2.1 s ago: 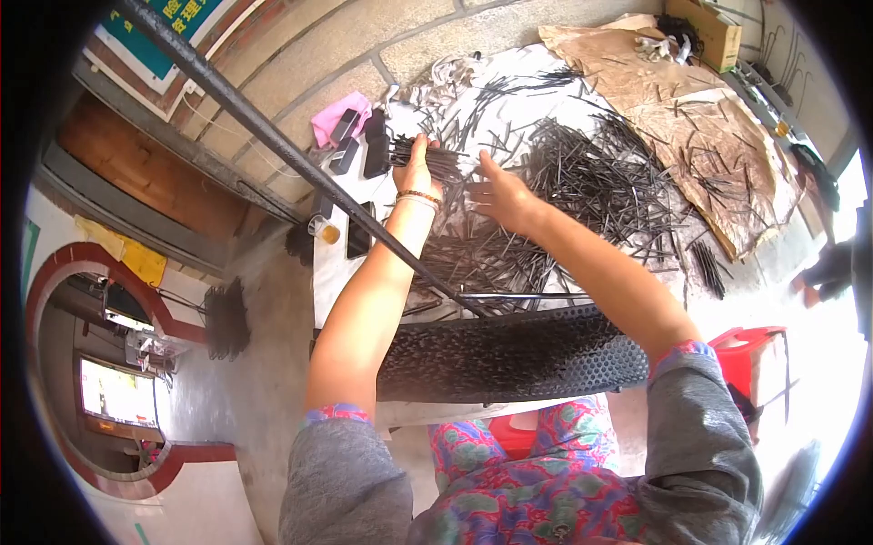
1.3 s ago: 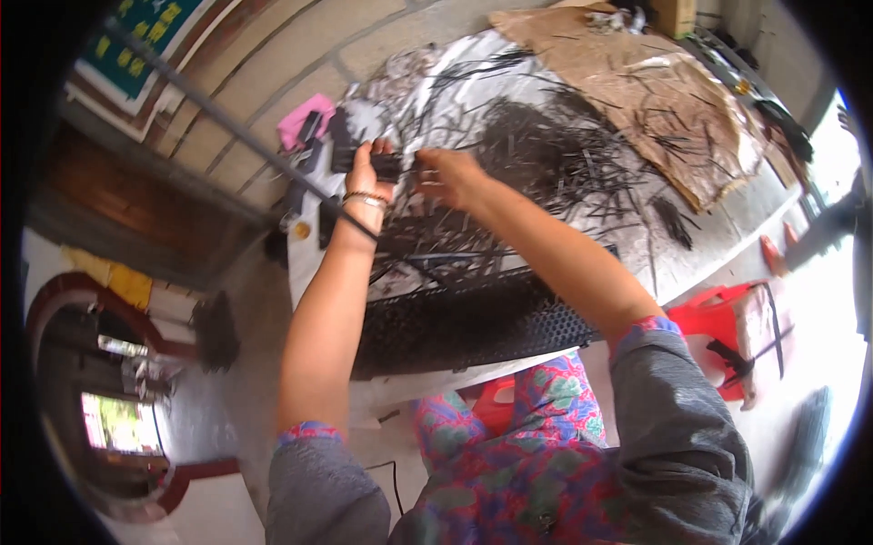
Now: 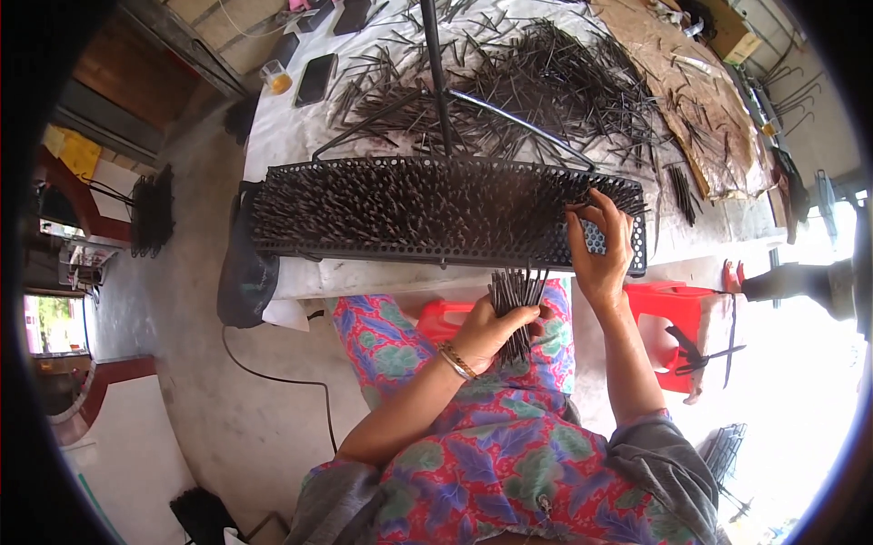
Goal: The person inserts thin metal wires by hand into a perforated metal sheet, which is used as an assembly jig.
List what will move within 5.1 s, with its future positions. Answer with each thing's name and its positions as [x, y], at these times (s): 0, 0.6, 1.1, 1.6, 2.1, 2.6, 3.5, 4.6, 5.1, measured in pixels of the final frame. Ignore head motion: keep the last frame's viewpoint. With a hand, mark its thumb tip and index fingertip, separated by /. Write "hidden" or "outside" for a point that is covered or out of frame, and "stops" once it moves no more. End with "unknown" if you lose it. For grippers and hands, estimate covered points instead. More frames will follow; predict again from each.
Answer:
bundle of thin black metal wires: [516, 311] [511, 307] [524, 307] [527, 302] [540, 299] [538, 300] [544, 300] stops
left hand: [535, 308]/[540, 303] [532, 309]/[537, 300] [544, 309]/[551, 296] [551, 298]/[557, 295] [561, 296]/[566, 298] [556, 300]/[563, 295] [563, 301]/[569, 298] stops
right hand: [577, 217]/[594, 188] [574, 227]/[577, 210] [567, 260]/[562, 264] [615, 240]/[607, 236] [634, 195]/[634, 187] [617, 203]/[622, 192] [616, 200]/[617, 188] [652, 194]/[649, 189] [643, 194]/[642, 189]

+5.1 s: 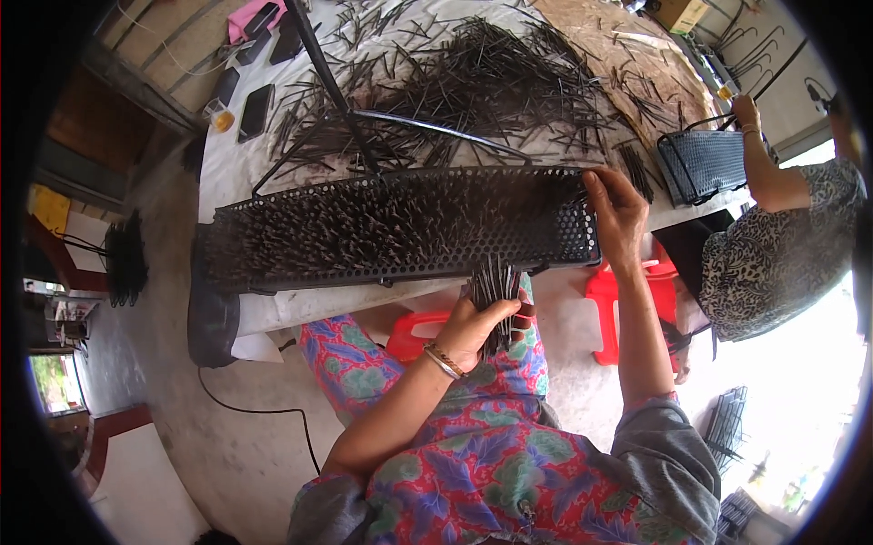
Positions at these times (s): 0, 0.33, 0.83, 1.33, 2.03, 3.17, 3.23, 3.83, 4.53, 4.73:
left hand: [516, 301]/[520, 297] [517, 303]/[520, 301] [516, 304]/[522, 300] [518, 305]/[523, 302] [515, 305]/[522, 302] [519, 307]/[526, 298] [519, 305]/[525, 297] [519, 306]/[526, 301] [526, 299]/[533, 290] [532, 300]/[537, 288]
right hand: [586, 180]/[585, 175] [574, 189]/[573, 180] [560, 200]/[562, 188] [587, 183]/[588, 171] [563, 201]/[555, 186] [561, 198]/[559, 184] [563, 199]/[562, 187] [554, 199]/[559, 191] [532, 269]/[535, 263] [540, 270]/[538, 269]

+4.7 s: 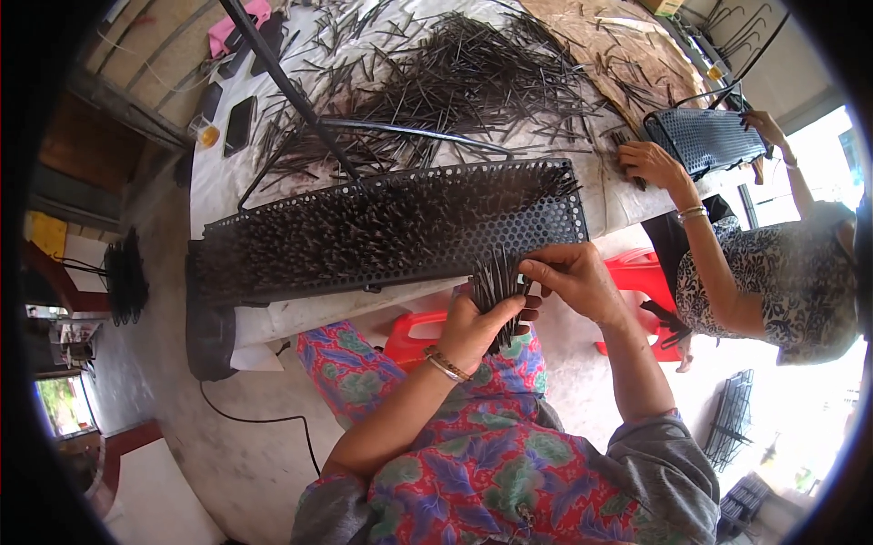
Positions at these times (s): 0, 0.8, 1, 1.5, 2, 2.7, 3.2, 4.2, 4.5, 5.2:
bundle of thin black metal wires: [496, 296] [495, 302] [496, 304] [496, 301] [495, 299] [489, 298] [483, 299] [466, 308] [455, 311] [472, 305]
left hand: [520, 298]/[526, 286] [518, 301]/[521, 298] [518, 303]/[521, 298] [515, 297]/[520, 297] [514, 297]/[522, 297] [512, 296]/[516, 296] [506, 292]/[511, 291] [488, 304]/[495, 308] [476, 311]/[484, 311] [491, 299]/[499, 295]
right hand: [527, 267]/[525, 266] [561, 179]/[563, 168] [554, 192]/[556, 182] [552, 195]/[556, 183] [546, 205]/[553, 191] [542, 227]/[536, 233] [571, 184]/[572, 174] [547, 206]/[553, 188] [514, 285]/[509, 264] [539, 199]/[542, 185]

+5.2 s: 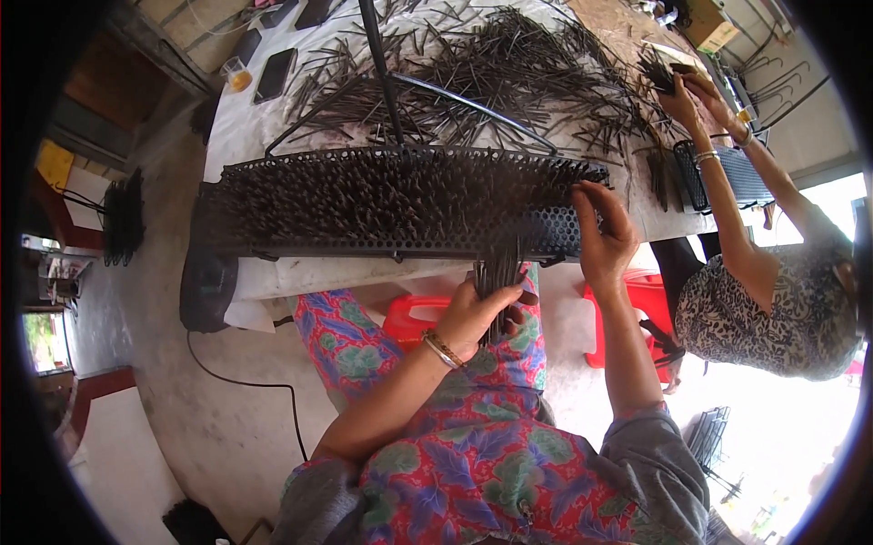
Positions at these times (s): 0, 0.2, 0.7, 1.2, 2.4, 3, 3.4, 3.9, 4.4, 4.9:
right hand: [578, 199]/[584, 186] [560, 203]/[563, 187] [545, 242]/[544, 243] [586, 190]/[594, 179] [571, 200]/[578, 189] [565, 201]/[569, 190] [565, 202]/[569, 194] [564, 211]/[574, 202] [578, 204]/[573, 202] [571, 188]/[569, 183]

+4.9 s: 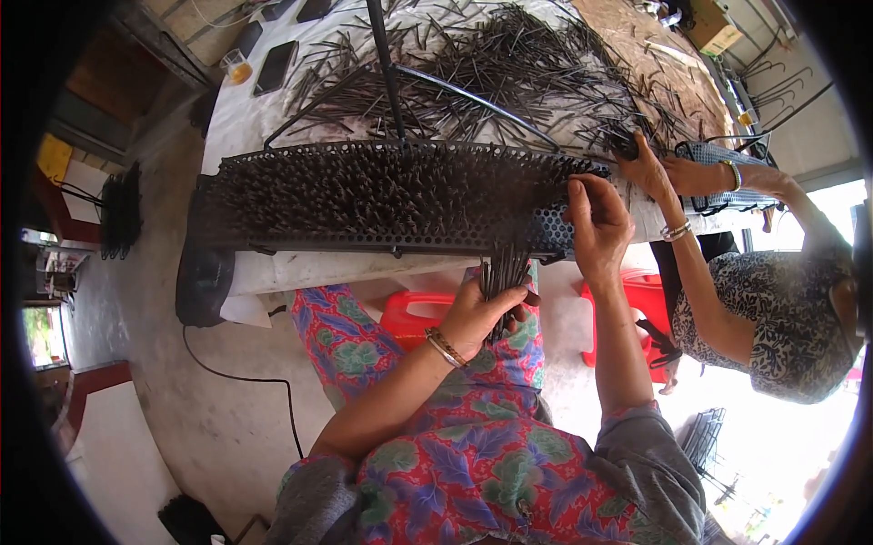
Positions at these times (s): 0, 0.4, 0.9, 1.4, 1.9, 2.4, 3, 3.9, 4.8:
right hand: [574, 185]/[572, 181] [567, 200]/[572, 192] [552, 205]/[555, 197] [551, 205]/[552, 195] [553, 202]/[551, 182] [552, 204]/[549, 183] [546, 201]/[539, 178] [554, 201]/[540, 172] [547, 195]/[551, 188]

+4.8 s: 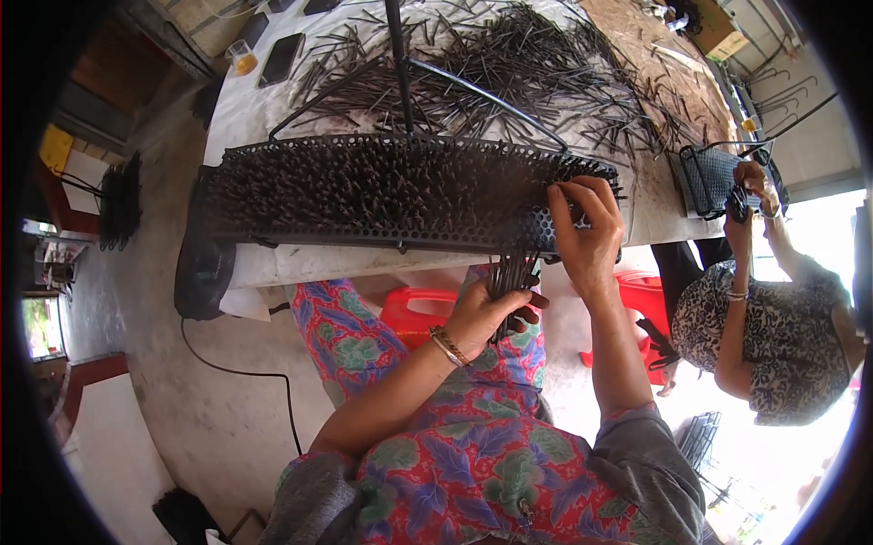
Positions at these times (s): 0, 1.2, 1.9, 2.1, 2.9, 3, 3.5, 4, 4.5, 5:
bundle of thin black metal wires: [510, 290] [515, 287] [511, 286] [509, 286] [521, 287] [518, 286] [516, 282] [531, 288] [528, 283] [528, 281]
left hand: [527, 294]/[534, 285] [533, 293]/[538, 291] [531, 288]/[537, 281] [531, 288]/[535, 281] [542, 288]/[546, 294] [538, 285]/[541, 292] [533, 286]/[534, 289] [545, 296]/[547, 296] stops
right hand: [553, 194]/[558, 187] [581, 214]/[579, 215] [597, 196]/[600, 192] [574, 205]/[579, 197] [594, 192]/[596, 180] [587, 194]/[589, 183] [562, 216]/[572, 196] [570, 246]/[569, 241] [595, 195]/[608, 178] [558, 249]/[561, 241]

